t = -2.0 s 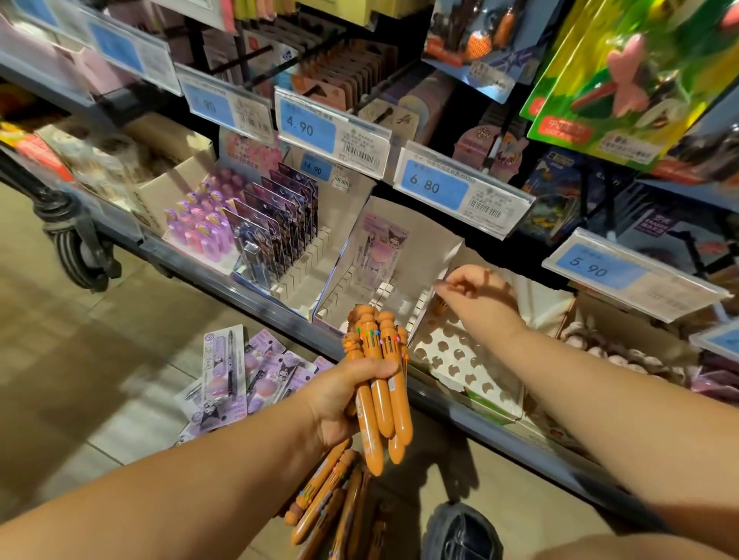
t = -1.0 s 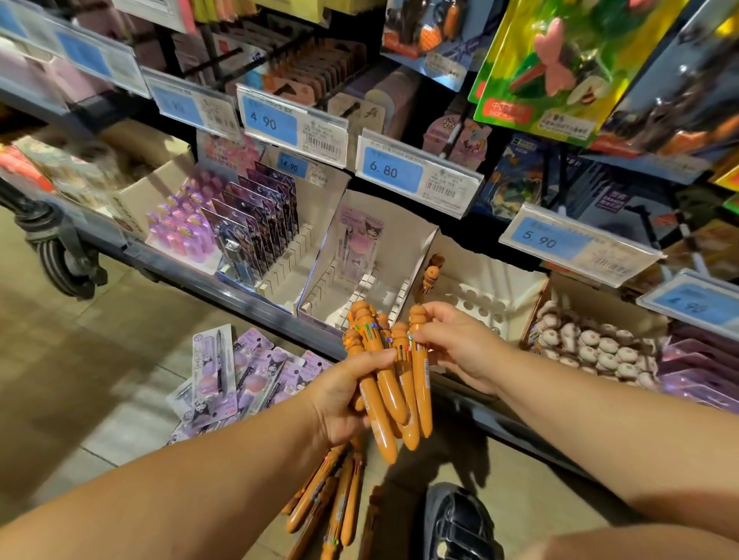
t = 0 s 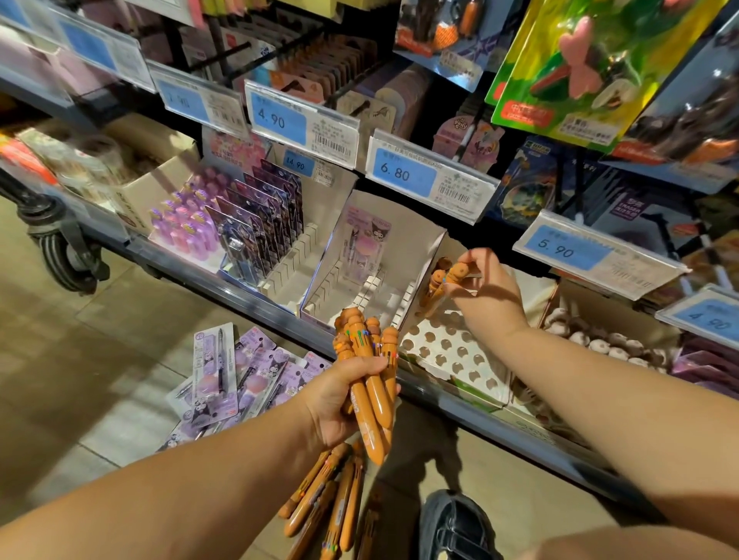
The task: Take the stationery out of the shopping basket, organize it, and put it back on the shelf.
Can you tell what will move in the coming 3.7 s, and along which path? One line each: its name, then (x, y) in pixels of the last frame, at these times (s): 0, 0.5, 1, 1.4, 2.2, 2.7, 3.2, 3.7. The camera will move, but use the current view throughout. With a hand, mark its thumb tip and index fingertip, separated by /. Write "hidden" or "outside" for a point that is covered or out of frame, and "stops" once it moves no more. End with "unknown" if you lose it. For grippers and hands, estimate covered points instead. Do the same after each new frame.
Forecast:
orange capybara pen: hidden hidden (398, 364) (433, 321) (426, 310) stops
orange capybara pen: hidden hidden hidden hidden hidden (408, 352) (423, 314) (419, 321)
left hand: (391, 370)/(396, 371) (385, 365)/(392, 365) (397, 367)/(406, 364) (400, 377)/(401, 381) (406, 380)/(402, 377) (406, 389)/(402, 396) (394, 388)/(391, 390) (391, 392)/(403, 388)
right hand: (452, 281)/(456, 261) (435, 293)/(436, 281) (387, 336)/(391, 327) (453, 278)/(466, 267) (403, 301)/(403, 297) (413, 306)/(418, 306) (434, 288)/(439, 282) (422, 320)/(418, 311)

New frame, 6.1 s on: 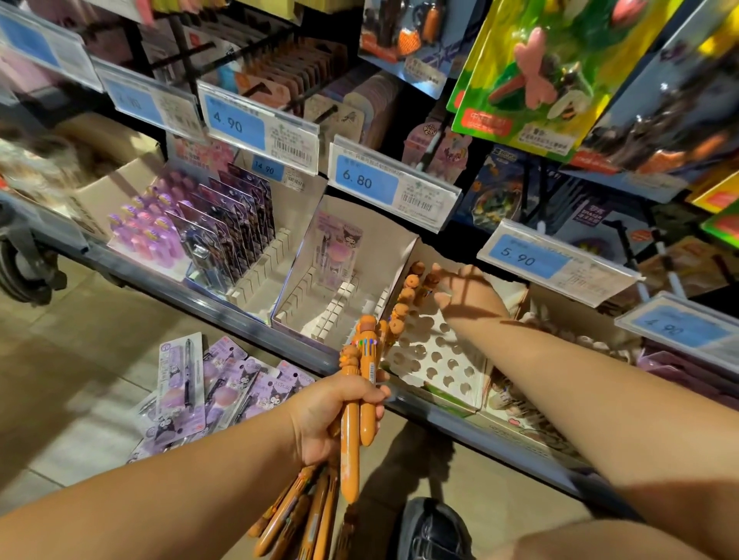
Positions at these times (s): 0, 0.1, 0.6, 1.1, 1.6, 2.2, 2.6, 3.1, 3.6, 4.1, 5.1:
bunch of orange multicolor pens: (357, 402) (358, 403) (363, 431) (363, 448) (355, 430) (348, 423) (351, 422) (358, 427) (354, 416) stops
orange capybara pen: (368, 381) (369, 382) (382, 398) (396, 383) (444, 295) (426, 296) stops
orange capybara pen: hidden hidden hidden hidden hidden hidden hidden (393, 363) (399, 348) (426, 336) (437, 333)
orange capybara pen: (350, 425) (351, 426) (359, 443) (363, 456) (353, 443) (345, 439) (349, 439) (355, 447) (352, 431) stops
pen with orange fruit topper: hidden hidden hidden hidden (358, 373) (353, 366) (356, 365) (364, 364) (354, 361) stops
left hand: (394, 405)/(396, 387) (393, 406)/(398, 388) (400, 423)/(409, 399) (406, 437)/(404, 416) (396, 418)/(392, 406) (392, 396)/(382, 401) (393, 397)/(385, 396) (396, 419)/(399, 397) (391, 408)/(395, 402) (397, 404)/(393, 388) (388, 382)/(377, 393)

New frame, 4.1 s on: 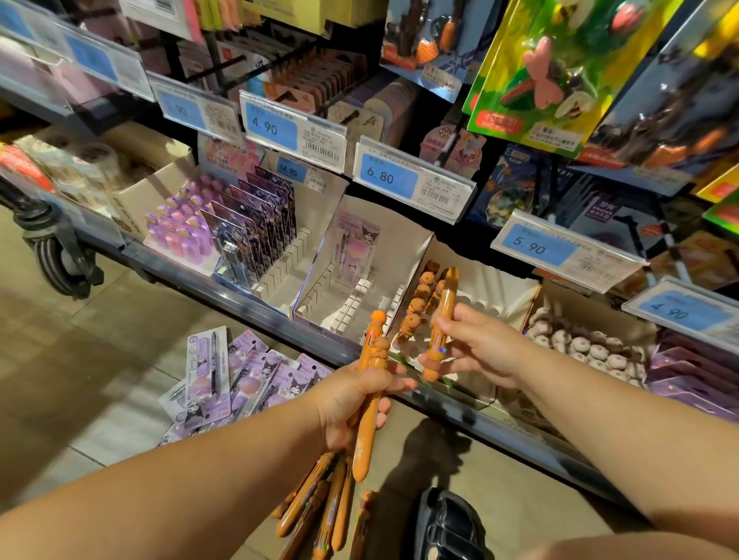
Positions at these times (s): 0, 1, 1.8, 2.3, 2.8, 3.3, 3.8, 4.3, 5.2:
bunch of orange multicolor pens: (369, 398) (369, 397) (364, 393) (372, 385) (376, 375) hidden hidden hidden hidden
orange capybara pen: (441, 326) (452, 325) (435, 298) stops
orange capybara pen: (369, 410) (369, 411) (364, 407) (375, 409) (388, 391) (453, 310) (433, 319) hidden hidden
pen with orange fruit topper: (369, 345) (368, 348) (365, 346) (375, 349) (381, 351) (381, 356) (383, 353) (405, 347) (430, 332)
left hand: (414, 388)/(410, 374) (405, 367)/(395, 378) (396, 353)/(389, 376) (372, 330)/(399, 378) (393, 348)/(407, 381) (394, 357)/(396, 385) (385, 345)/(395, 380) (406, 339)/(409, 380) (417, 315)/(421, 307)
right hand: (432, 320)/(422, 316) (465, 324)/(471, 319) (435, 299)/(432, 294) (385, 341)/(399, 346) (401, 330)/(405, 336) (478, 275)/(483, 285) (434, 311)/(443, 299) (413, 323)/(414, 316) (434, 324)/(434, 313)

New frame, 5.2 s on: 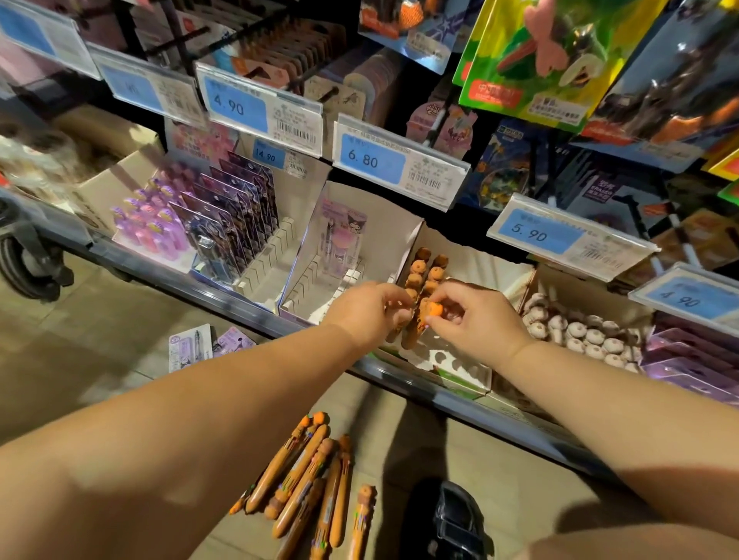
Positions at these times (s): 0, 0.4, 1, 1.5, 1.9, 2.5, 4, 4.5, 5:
bundle of orange character pens: (306, 485) (306, 485) (306, 485) (306, 485) (315, 495) (322, 500) (312, 517) (306, 448) (231, 300)
pen with orange fruit topper: hidden hidden hidden hidden hidden hidden hidden (321, 394) (206, 190)
left hand: (409, 307)/(413, 298) (402, 305)/(405, 299) (289, 430)/(294, 422) (251, 446)/(258, 425) (264, 473)/(269, 450) (279, 490)/(289, 447) (316, 501)/(312, 497) (302, 444)/(320, 431) (204, 335)/(232, 319)
right hand: (427, 316)/(427, 305) (414, 328)/(418, 311) (375, 405)/(384, 398) (319, 497)/(365, 519) (304, 479)/(333, 499) (310, 485)/(340, 489) (300, 476)/(321, 474) (290, 395)/(311, 393) (149, 188)/(212, 214)

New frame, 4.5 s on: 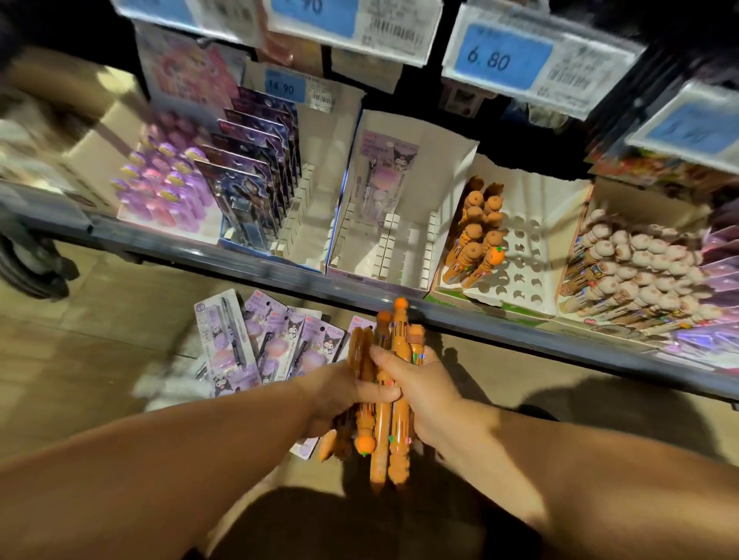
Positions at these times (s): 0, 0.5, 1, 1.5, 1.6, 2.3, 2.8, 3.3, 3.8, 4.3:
bundle of orange character pens: (381, 398) (321, 266) (335, 257) (385, 257) (392, 269) (392, 282) (387, 296) (372, 288) (438, 295) (442, 300)
pen with orange fruit topper: (401, 346) (322, 125) (357, 52) (486, 76) (495, 82) (510, 92) outside (654, 168) (630, 237) (580, 260)
orange capybara pen: hidden hidden hidden hidden hidden (536, 138) (710, 27) (705, 196) (605, 301) (551, 305)
orange capybara pen: hidden hidden hidden hidden hidden hidden (471, 274) (450, 285) (505, 298) (489, 299)
left hand: (404, 398)/(407, 381) (384, 307)/(372, 284) (415, 322)/(412, 263) (503, 323)/(482, 229) (504, 340)/(512, 254) (479, 350)/(457, 297) (480, 345)/(457, 299) (465, 317)/(433, 282) (521, 324)/(500, 318) (501, 314)/(491, 300)
right hand: (370, 353)/(383, 347) (256, 129)/(300, 161) (320, 94)/(332, 132) (410, 97)/(389, 120) (426, 89)/(394, 126) (452, 68)/(453, 112) outside (617, 173)/(628, 145) (601, 271)/(612, 218) (561, 274)/(572, 247)

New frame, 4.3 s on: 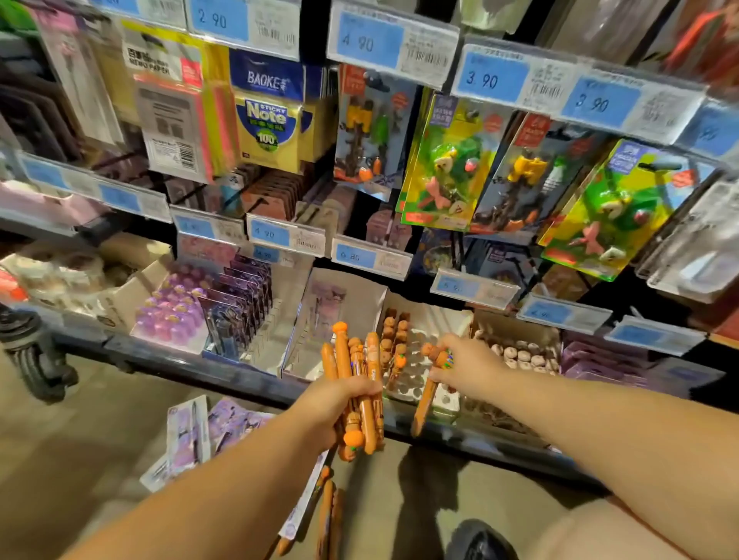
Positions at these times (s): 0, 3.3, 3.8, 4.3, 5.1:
bundle of orange character pens: (354, 390) (365, 373) (366, 375) (367, 373) (363, 368)
orange capybara pen: (427, 393) hidden hidden (414, 333) (413, 327)
orange capybara pen: (374, 383) (383, 370) stops
left hand: (380, 393)/(377, 385) (387, 371)/(380, 366) (387, 373)/(381, 370) (388, 372)/(383, 366) (391, 366)/(387, 359)

